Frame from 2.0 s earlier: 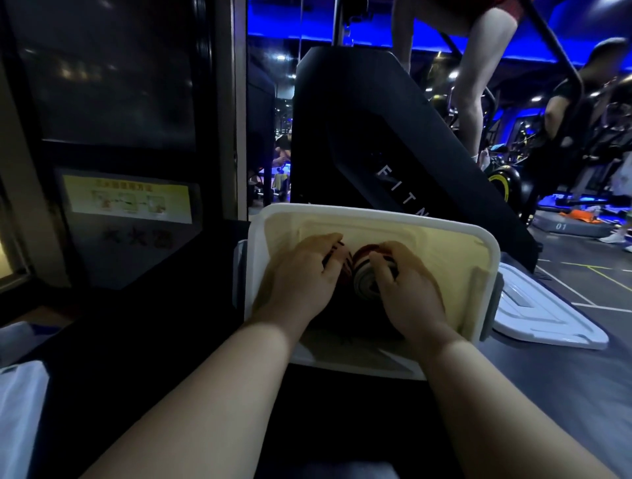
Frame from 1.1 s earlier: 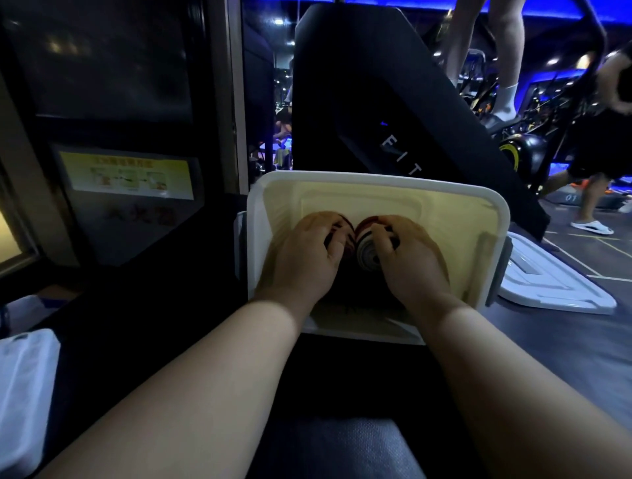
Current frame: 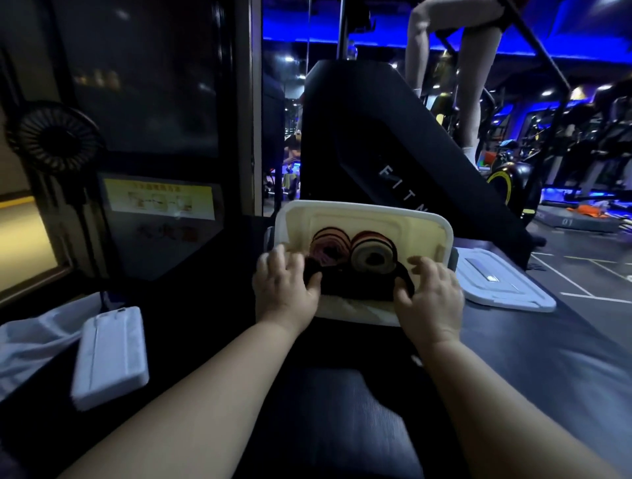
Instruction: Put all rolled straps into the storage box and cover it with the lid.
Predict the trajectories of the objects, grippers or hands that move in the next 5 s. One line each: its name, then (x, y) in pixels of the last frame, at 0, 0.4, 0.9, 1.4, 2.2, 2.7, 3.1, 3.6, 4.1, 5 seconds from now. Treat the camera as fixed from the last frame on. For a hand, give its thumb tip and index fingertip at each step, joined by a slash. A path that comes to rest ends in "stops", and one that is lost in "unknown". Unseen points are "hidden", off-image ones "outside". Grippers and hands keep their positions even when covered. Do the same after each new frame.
white plastic storage box: (361, 263) (362, 265) (368, 267) (377, 267) (370, 249) (367, 248) (363, 244) (362, 238) (364, 230) (362, 230)
white box lid with gray handle: (497, 281) (497, 281) (497, 281) (497, 281) (497, 281) (497, 281) (497, 281) (497, 281) (497, 281) (482, 279)
pink rolled strap: (330, 248) (329, 249) (333, 254) (338, 263) (337, 250) (336, 251) (333, 251) (334, 250) stops
gray rolled strap: (373, 254) (373, 255) (379, 259) (389, 269) (385, 254) (378, 253) (376, 256) stops
left hand: (317, 282)/(298, 266) (293, 260)/(259, 247) (284, 251)/(261, 249) (285, 248)/(254, 220) (290, 222)/(287, 190) (308, 215)/(299, 197) (304, 223)/(296, 205) (299, 223)/(296, 206) (338, 204)/(322, 193) (480, 266)/(462, 268)
right hand: (397, 282)/(408, 265) (423, 274)/(458, 256) (445, 269)/(472, 242) (459, 257)/(478, 233) (429, 231)/(444, 207) (404, 234)/(426, 213) (411, 239)/(426, 218) (409, 236)/(425, 219) (421, 223)/(431, 222) (531, 291)/(541, 295)

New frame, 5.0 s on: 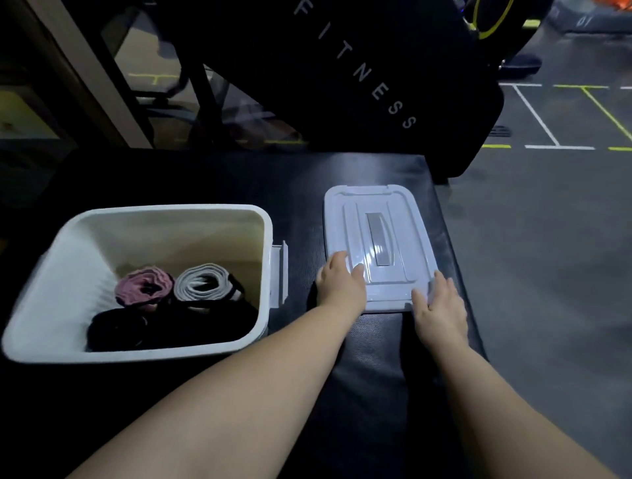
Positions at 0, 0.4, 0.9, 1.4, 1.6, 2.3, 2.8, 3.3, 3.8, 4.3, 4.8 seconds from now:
white plastic storage box: (148, 283) (148, 283) (148, 283) (148, 283) (148, 283) (148, 283) (148, 283) (148, 283) (158, 295) (158, 297) (152, 296)
white box lid with gray handle: (379, 245) (378, 246) (394, 216) (307, 218) (251, 230) (186, 275) (190, 278) stops
left hand: (358, 263)/(345, 252) (346, 249)/(318, 242) (353, 231)/(349, 233) (200, 184)/(177, 195) (97, 190)/(99, 193) (48, 273)/(37, 248) (52, 274)/(54, 259) (41, 272)/(12, 255) (67, 269)/(58, 259) (63, 272)/(56, 256) (60, 269)/(54, 254)
right hand: (415, 287)/(433, 276) (412, 289)/(444, 270) (441, 266)/(497, 272) (385, 253)/(389, 228) (322, 249)/(333, 221) (244, 260)/(262, 234) (245, 259)/(272, 231) (240, 266)/(264, 234) (245, 261)/(306, 249) (246, 264)/(269, 268) (246, 259)/(258, 275)

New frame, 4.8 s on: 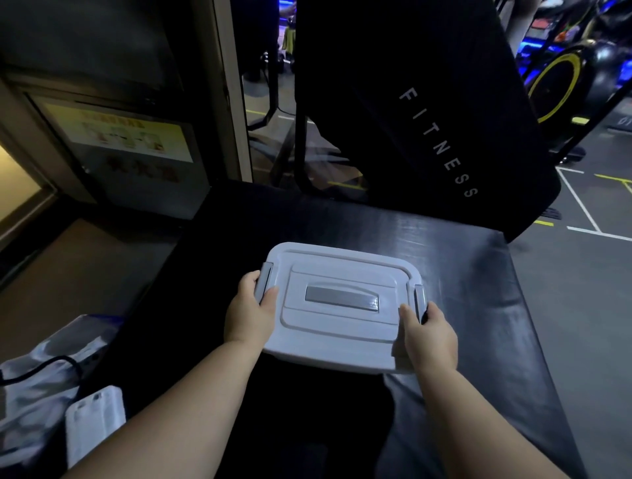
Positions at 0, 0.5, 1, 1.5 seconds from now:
white plastic storage box: (340, 319) (340, 319) (347, 258) (346, 227)
white box lid with gray handle: (342, 304) (341, 304) (349, 244) (348, 212)
left hand: (272, 286)/(261, 273) (276, 300)/(251, 289) (291, 240)/(278, 233) (295, 208)/(283, 205)
right hand: (407, 304)/(411, 317) (405, 314)/(413, 311) (404, 259)/(405, 260) (397, 222)/(399, 223)

